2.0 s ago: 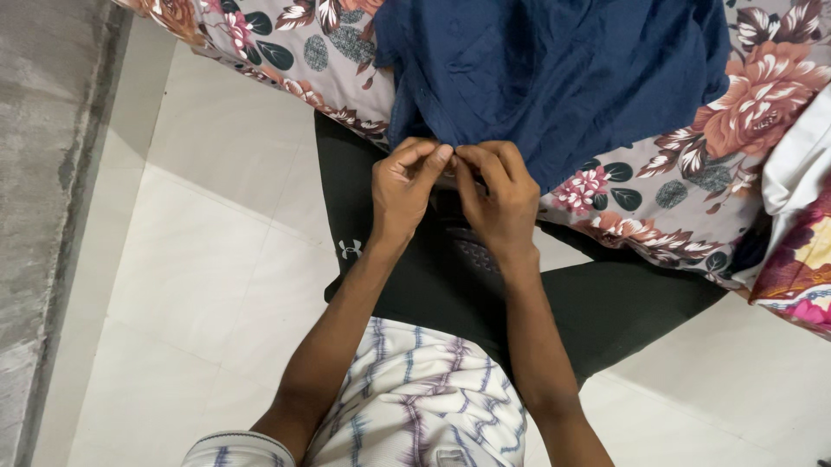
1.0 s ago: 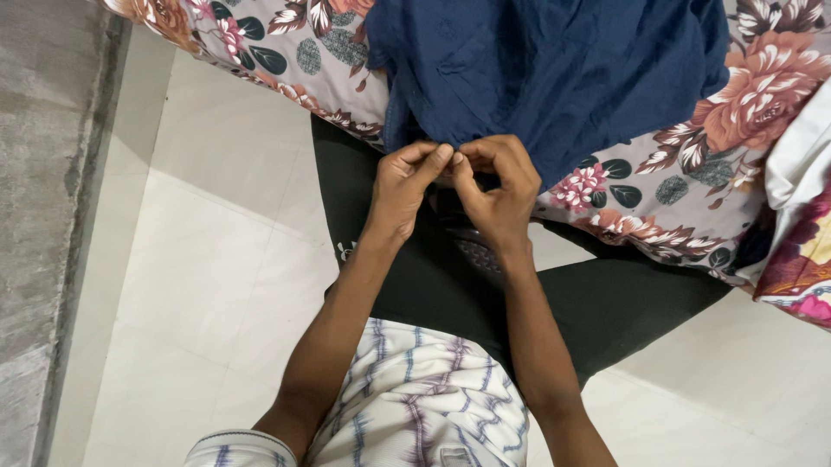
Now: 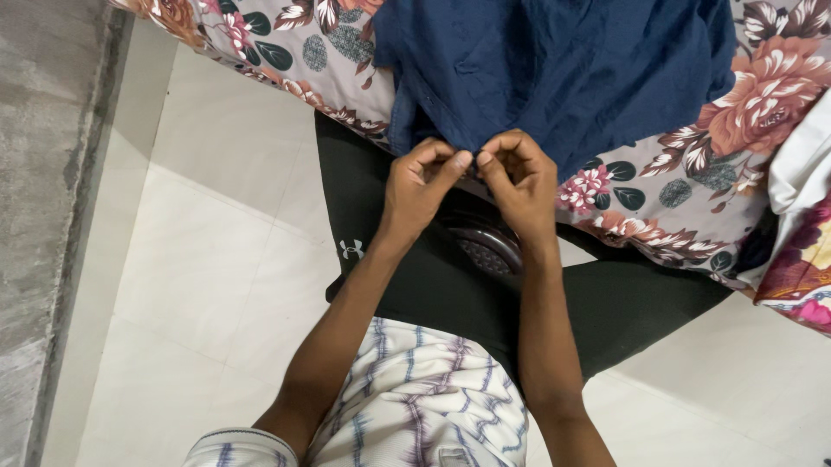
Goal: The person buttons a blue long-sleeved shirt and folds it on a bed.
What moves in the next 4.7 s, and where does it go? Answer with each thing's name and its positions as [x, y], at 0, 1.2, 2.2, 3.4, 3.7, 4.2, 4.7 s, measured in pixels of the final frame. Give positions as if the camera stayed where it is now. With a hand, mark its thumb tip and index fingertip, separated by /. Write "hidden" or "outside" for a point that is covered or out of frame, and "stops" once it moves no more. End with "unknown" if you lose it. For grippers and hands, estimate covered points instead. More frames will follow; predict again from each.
blue long-sleeved shirt: [548, 71] [550, 63] [562, 64] [566, 71] stops
left hand: [465, 158]/[467, 163] [388, 124]/[372, 115] [429, 119]/[414, 95] [453, 149]/[450, 148] [467, 164]/[461, 164] [466, 155]/[470, 152] [467, 156]/[472, 144]
right hand: [481, 153]/[485, 151] [466, 149]/[477, 139] [471, 143]/[479, 122] [501, 147]/[512, 123] [505, 152]/[517, 134] [491, 157]/[498, 138] [487, 158]/[491, 141]

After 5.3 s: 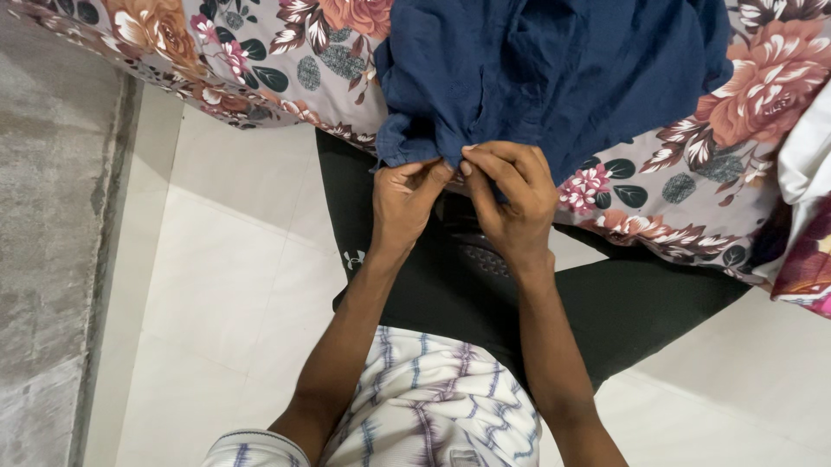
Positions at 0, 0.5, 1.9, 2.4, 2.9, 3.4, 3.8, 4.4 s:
left hand: [451, 165]/[458, 152] [447, 169]/[455, 163] [447, 164]/[449, 161] [444, 164]/[448, 160] [443, 164]/[447, 158] [441, 166]/[450, 166] [408, 154]/[412, 149] [410, 164]/[383, 143]
right hand: [466, 162]/[468, 150] [460, 161]/[463, 149] [461, 159]/[459, 154] [453, 164]/[457, 157] [450, 162]/[458, 159] [457, 164]/[463, 160] [458, 166]/[458, 165] [423, 130]/[435, 101]

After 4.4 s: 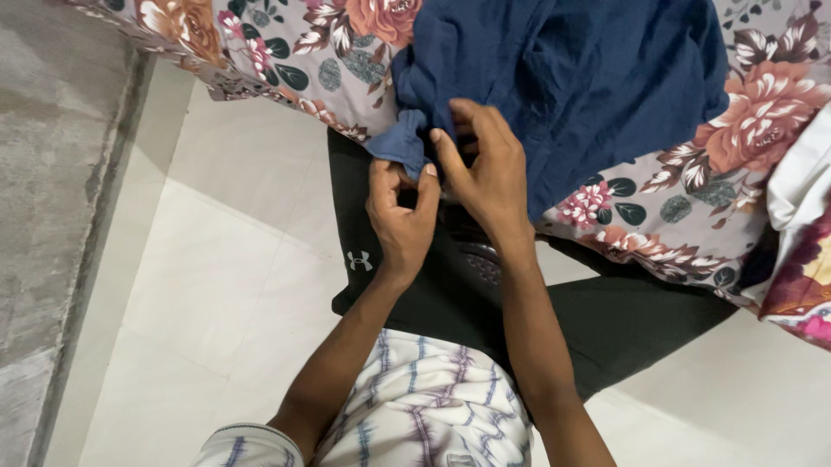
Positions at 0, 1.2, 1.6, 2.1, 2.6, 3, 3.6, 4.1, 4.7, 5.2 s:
left hand: [428, 168]/[404, 146] [449, 167]/[446, 156] [450, 168]/[446, 162] [466, 176]/[463, 171] [495, 181]/[494, 176] [477, 171]/[478, 176] [477, 170]/[478, 177] [468, 172]/[474, 167] [452, 170]/[462, 162] [445, 164]/[451, 157]
right hand: [444, 135]/[458, 108] [463, 170]/[482, 136] [484, 159]/[491, 144] [527, 157]/[525, 150] [522, 175]/[534, 158] [498, 175]/[510, 157] [498, 175]/[503, 160] [485, 185]/[489, 166] [471, 173]/[469, 163] [462, 172]/[468, 165]

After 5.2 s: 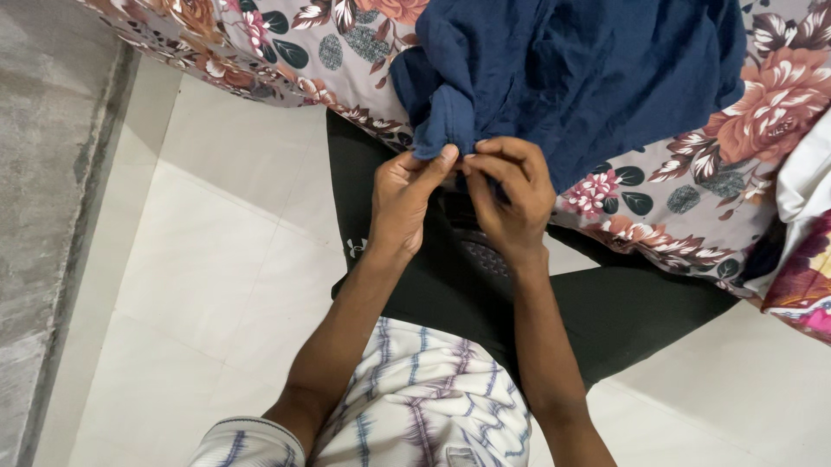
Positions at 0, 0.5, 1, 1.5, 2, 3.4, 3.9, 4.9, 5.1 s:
blue long-sleeved shirt: [566, 75] [563, 77] [567, 81] [569, 83] [571, 85] [572, 90] [571, 84] [578, 60] [572, 51]
left hand: [450, 155]/[456, 149] [456, 160]/[458, 151] [451, 158]/[455, 155] [447, 160]/[453, 158] [449, 163]/[454, 164] [461, 174]/[462, 157] [486, 210]/[482, 184] [504, 251]/[501, 244] [498, 235]/[500, 226]
right hand: [468, 164]/[475, 157] [467, 157]/[474, 146] [471, 158]/[475, 147] [473, 163]/[477, 153] [472, 168]/[476, 158] [481, 163]/[482, 156] [509, 160]/[508, 148] [531, 137]/[494, 120] [557, 135]/[531, 113]

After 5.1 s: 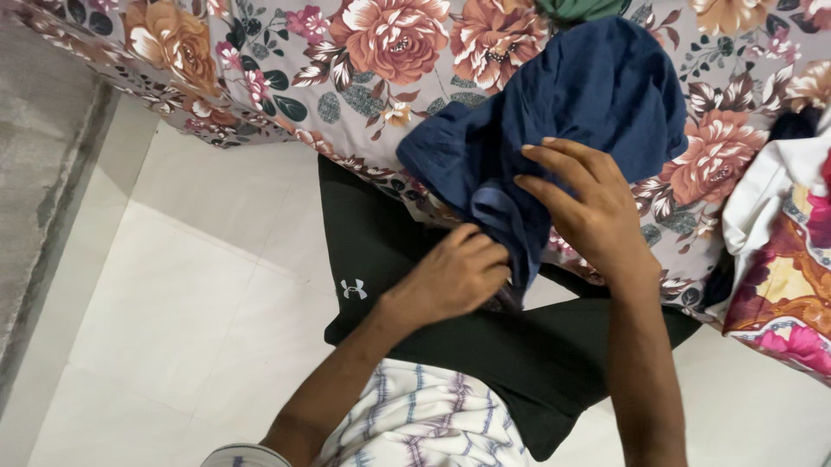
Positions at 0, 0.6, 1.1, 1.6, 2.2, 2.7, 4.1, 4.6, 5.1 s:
blue long-sleeved shirt: [558, 123] [580, 151] [666, 247] outside outside outside outside outside outside
left hand: [497, 281]/[498, 273] [412, 175]/[431, 148] [361, 130]/[366, 56] unknown
right hand: [548, 195]/[525, 178] [716, 201]/[717, 195] outside outside outside outside outside outside outside

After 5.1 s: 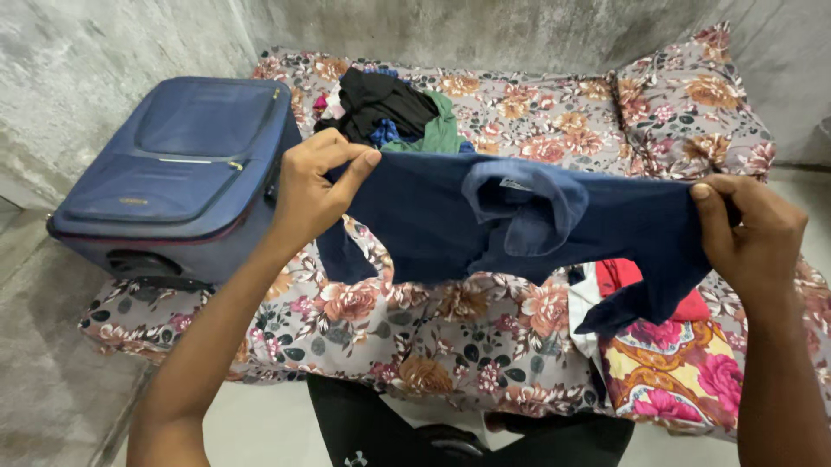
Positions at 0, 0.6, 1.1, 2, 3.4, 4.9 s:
blue long-sleeved shirt: [513, 233] [513, 269] [495, 204] [465, 224] [467, 243] [456, 295]
left hand: [374, 157]/[368, 154] [355, 209]/[344, 204] [404, 81]/[387, 87] [385, 290]/[379, 285] [379, 318]/[380, 305] [436, 349]/[435, 333]
right hand: [702, 186]/[709, 189] [725, 242]/[724, 229] [642, 100]/[648, 98] [542, 309]/[547, 303] [543, 335]/[548, 336] [483, 348]/[484, 346]

